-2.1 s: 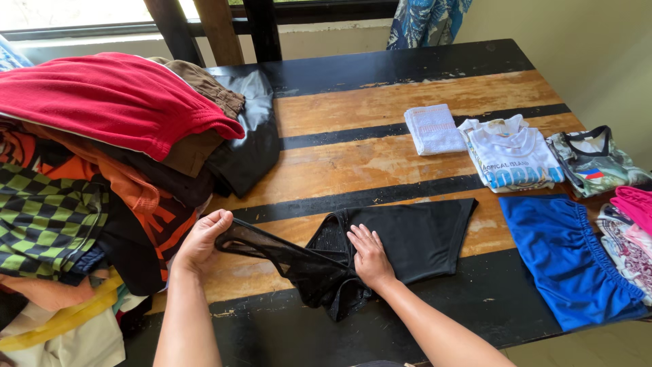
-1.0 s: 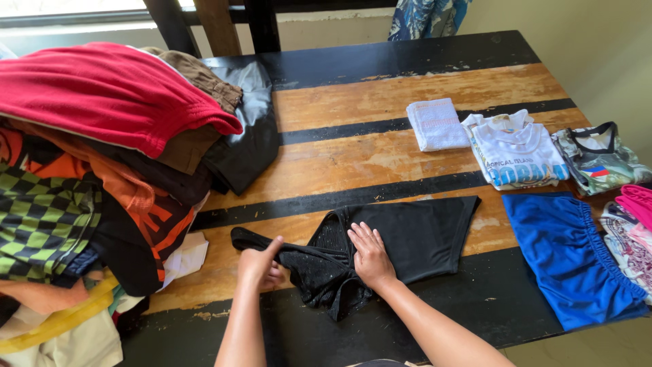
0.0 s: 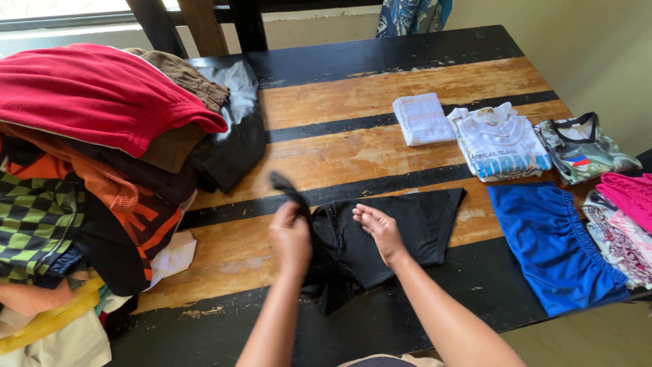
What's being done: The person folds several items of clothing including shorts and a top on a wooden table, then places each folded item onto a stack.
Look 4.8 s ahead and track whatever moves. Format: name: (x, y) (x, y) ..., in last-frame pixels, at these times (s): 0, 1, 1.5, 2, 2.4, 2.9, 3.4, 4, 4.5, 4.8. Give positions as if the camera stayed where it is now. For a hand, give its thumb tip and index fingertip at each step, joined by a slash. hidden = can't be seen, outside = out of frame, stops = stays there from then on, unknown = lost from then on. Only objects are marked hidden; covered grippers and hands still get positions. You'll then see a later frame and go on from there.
black top with mesh straps: (367, 239) (374, 242) (371, 240) (370, 243) (373, 240) (370, 232) (374, 232) (371, 232) (378, 232) (388, 236)
left hand: (299, 217)/(296, 203) (299, 248)/(284, 236) (307, 264)/(282, 266) (292, 254)/(283, 255) (328, 302)/(330, 273) (311, 261)/(311, 258) (303, 245)/(295, 252) (295, 246)/(269, 244) (315, 253)/(305, 251) (331, 241)/(318, 230)
right hand: (366, 214)/(358, 207) (391, 229)/(387, 218) (366, 262)/(368, 232) (357, 297)/(347, 274) (354, 266)/(349, 263) (351, 263)/(350, 259) (356, 258)/(358, 253) (348, 259)/(355, 229) (360, 252)/(359, 231) (394, 235)/(392, 217)

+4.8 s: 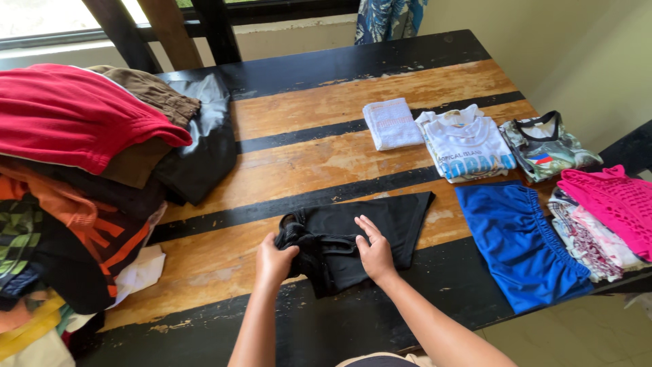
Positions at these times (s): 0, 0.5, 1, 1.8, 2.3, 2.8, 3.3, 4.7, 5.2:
black top with mesh straps: (352, 239) (364, 232) (364, 232) (353, 233) (354, 237) (354, 247) (357, 241) (354, 238) (364, 247)
left hand: (295, 248)/(283, 238) (319, 241)/(328, 233) (345, 256)/(333, 228) (322, 258)/(317, 262) (337, 281)/(334, 281) (314, 296)/(326, 279) (324, 291)/(341, 277) (316, 172)/(311, 171) (322, 242)/(329, 235)
right hand: (359, 238)/(357, 220) (354, 244)/(354, 236) (369, 254)/(374, 239) (329, 315)/(333, 257) (365, 294)/(345, 262) (402, 285)/(363, 270) (415, 249)/(378, 238) (375, 204)/(367, 200) (408, 217)/(400, 211)

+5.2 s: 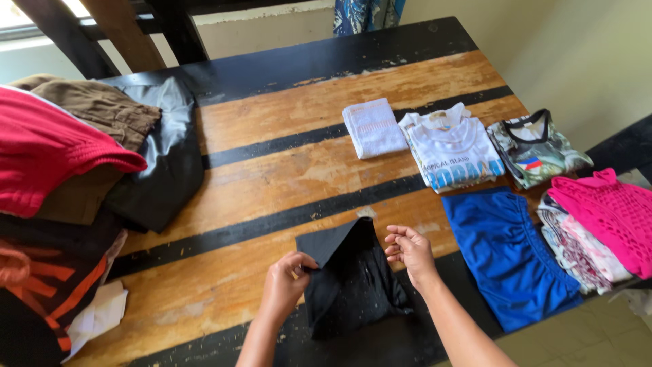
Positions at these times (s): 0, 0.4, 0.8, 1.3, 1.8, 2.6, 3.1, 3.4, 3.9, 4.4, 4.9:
black top with mesh straps: (351, 277) (347, 281) (352, 284) (350, 283) (350, 281) (341, 277) (346, 278) (346, 279) (348, 289) (339, 267) (340, 264)
left hand: (306, 275)/(313, 267) (310, 290)/(318, 282) (305, 287)/(310, 278) (303, 291)/(308, 284) (335, 263)/(330, 235) (282, 254)/(275, 232) (344, 362)/(339, 321) (329, 335)/(332, 314) (325, 321)/(324, 316) (306, 258)/(301, 259) (309, 258)/(294, 251)
right hand: (398, 236)/(390, 230) (383, 259)/(374, 252) (394, 264)/(384, 257) (381, 260)/(370, 250) (362, 226)/(353, 223) (364, 274)/(363, 255) (366, 345)/(353, 303) (371, 345)/(359, 303) (390, 299)/(376, 275) (364, 236)/(367, 231) (367, 231)/(374, 226)

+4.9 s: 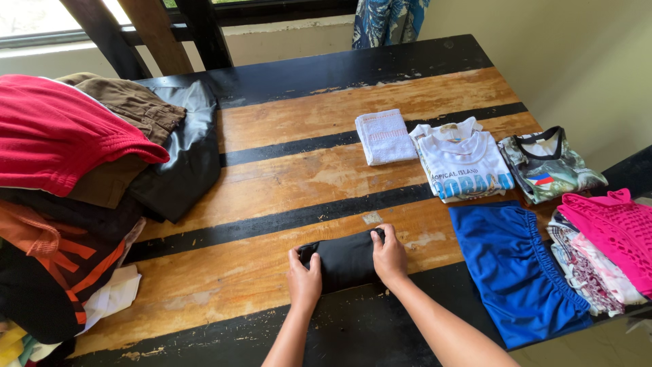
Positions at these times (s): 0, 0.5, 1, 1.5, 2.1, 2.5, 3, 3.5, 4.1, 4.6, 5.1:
black top with mesh straps: (343, 262) (344, 262) (344, 262) (344, 262) (342, 279) (335, 275) (343, 274) (500, 254) outside outside (649, 231)
left hand: (315, 254)/(300, 247) (319, 257)/(302, 239) (345, 272)/(335, 245) (315, 269)/(289, 252) (315, 290)/(299, 286) (289, 279)/(294, 273) (335, 277)/(328, 259) (500, 265)/(486, 238) outside outside/(639, 238) outside/(632, 235)
right hand: (372, 232)/(379, 228) (371, 236)/(381, 215) (347, 268)/(347, 240) (385, 246)/(402, 227) (371, 270)/(375, 271) (362, 278)/(354, 270) (387, 284)/(370, 274) (549, 275)/(530, 258) outside outside outside

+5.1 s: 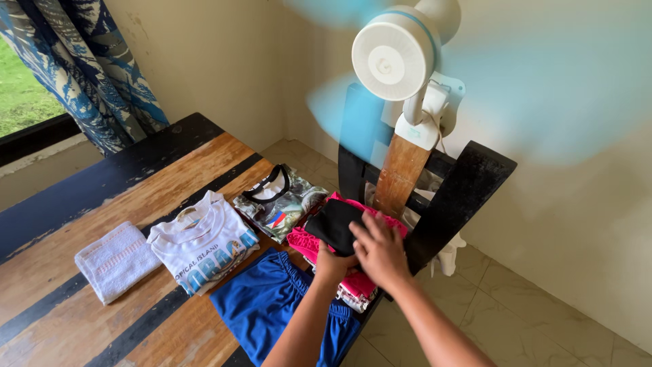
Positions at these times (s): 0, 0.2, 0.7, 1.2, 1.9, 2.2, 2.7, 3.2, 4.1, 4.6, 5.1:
black top with mesh straps: (344, 226) (346, 227) (340, 224) (331, 226) stops
left hand: (360, 256)/(337, 236) (351, 263)/(333, 242) (331, 259)/(322, 250) (261, 301)/(263, 284) outside outside outside outside outside outside outside
right hand: (355, 243)/(353, 224) (359, 247)/(357, 228) (346, 241)/(353, 221) (258, 299)/(254, 281) outside outside outside outside outside outside outside

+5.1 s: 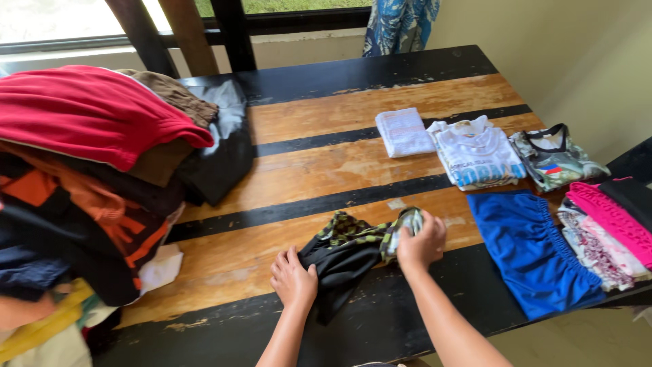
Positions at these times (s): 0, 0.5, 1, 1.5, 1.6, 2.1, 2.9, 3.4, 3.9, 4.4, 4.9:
green checkered and black shorts: (354, 255) (379, 247) (376, 259) (378, 248) (384, 245) (374, 257) (369, 256) (371, 252) (385, 143) (376, 213) (373, 213)
left hand: (312, 266)/(292, 247) (336, 251)/(333, 252) (360, 246)/(354, 237) (344, 225)/(344, 213) (339, 220)/(339, 213) (339, 224)/(337, 224) (327, 234)/(321, 237) (336, 221)/(332, 213) (337, 166)/(341, 163) (332, 264)/(337, 257) (362, 255)/(360, 229)
right hand: (408, 229)/(423, 216) (347, 251)/(345, 239) (390, 228)/(380, 223) (409, 204)/(407, 201) (414, 205)/(410, 203) (404, 223)/(399, 219) (408, 217)/(408, 220) (407, 222)/(406, 213) (458, 176)/(448, 158) (432, 270)/(421, 264) (388, 255)/(387, 233)

